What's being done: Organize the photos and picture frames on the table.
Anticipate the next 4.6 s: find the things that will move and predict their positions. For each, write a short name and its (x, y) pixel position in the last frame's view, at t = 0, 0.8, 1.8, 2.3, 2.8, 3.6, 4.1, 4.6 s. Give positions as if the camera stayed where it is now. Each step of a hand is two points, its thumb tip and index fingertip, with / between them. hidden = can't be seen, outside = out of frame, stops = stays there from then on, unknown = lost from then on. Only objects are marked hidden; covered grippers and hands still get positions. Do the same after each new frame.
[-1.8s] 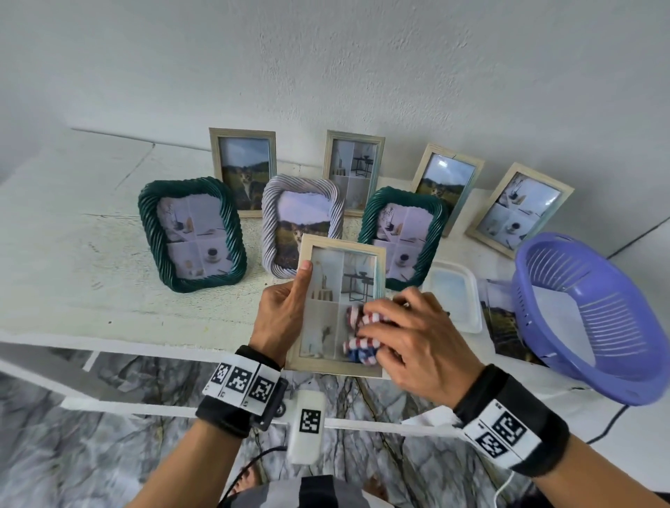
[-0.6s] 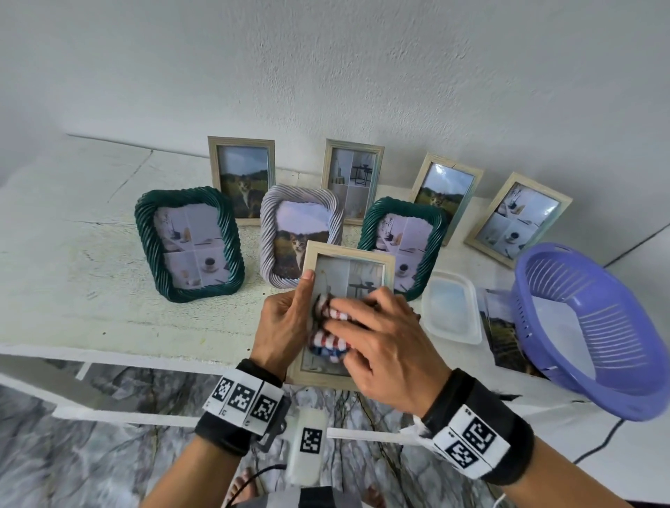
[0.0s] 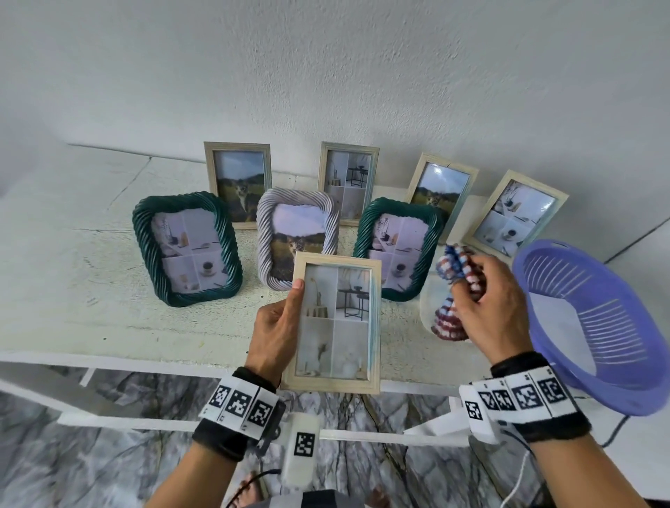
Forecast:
light wooden picture frame with interior collage: (334, 323) (345, 323) (323, 304) (277, 290) (120, 150) (109, 157) (121, 193) (124, 193)
left hand: (302, 286)/(292, 328) (310, 281)/(314, 319) (335, 305)/(324, 266) (288, 306)/(248, 216) outside/(92, 121) (36, 100)/(101, 139) (65, 149)/(116, 183) (10, 142)/(47, 168)
right hand: (457, 281)/(469, 264) (378, 330)/(366, 319) (349, 313)/(345, 301) (301, 272)/(285, 264) (159, 69)/(148, 131) (121, 108)/(125, 128) (126, 143)/(136, 158) (107, 79)/(127, 81)

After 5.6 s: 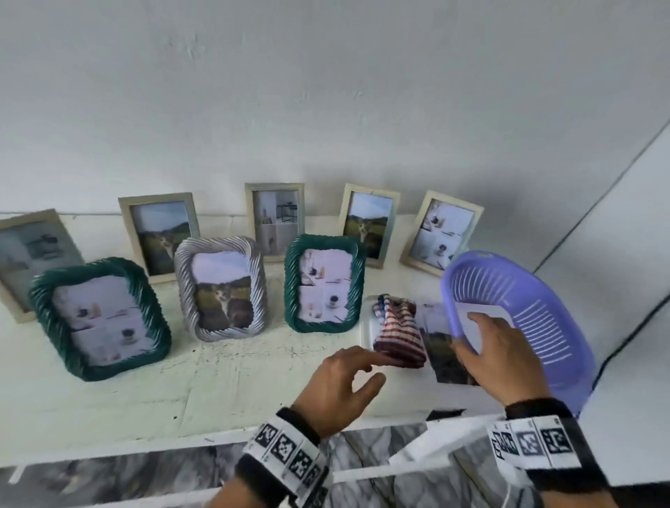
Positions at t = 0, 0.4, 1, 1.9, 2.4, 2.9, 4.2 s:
stack of loose photos: (443, 344) (443, 344) (462, 355) (451, 437) (458, 435) (461, 445) (317, 349)
purple plastic basket: (518, 325) (525, 326) (544, 326) (524, 330) stops
left hand: (386, 376)/(398, 363) (429, 367)/(424, 359) (463, 335)/(448, 304) (455, 429)/(436, 397) (477, 426)/(453, 372) (438, 421)/(421, 355) (350, 373)/(281, 308)
right hand: (456, 344)/(468, 325) (489, 346)/(503, 353) (544, 340)/(569, 351) (502, 360)/(506, 348) (479, 441)/(481, 443) (484, 458)/(480, 451) (342, 371)/(344, 357)

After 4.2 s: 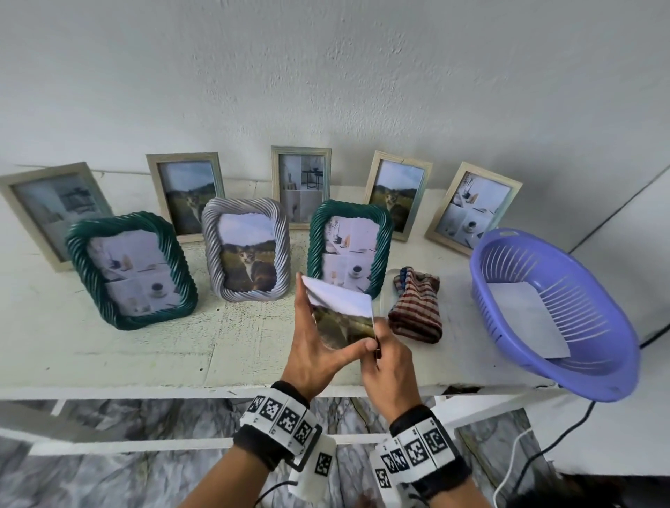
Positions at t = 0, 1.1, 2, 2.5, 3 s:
stack of loose photos: (339, 314) (545, 280) (529, 310) stops
purple plastic basket: (553, 314) (553, 314) (553, 309) (540, 309) (538, 303)
left hand: (371, 339)/(303, 273) (457, 301)/(455, 290) (495, 304)/(479, 279) (475, 300)/(468, 276) (426, 298)/(423, 285)
right hand: (361, 338)/(364, 324) (529, 310)/(557, 300) (486, 322)/(519, 307) (583, 282)/(590, 281) (578, 300)/(573, 288)

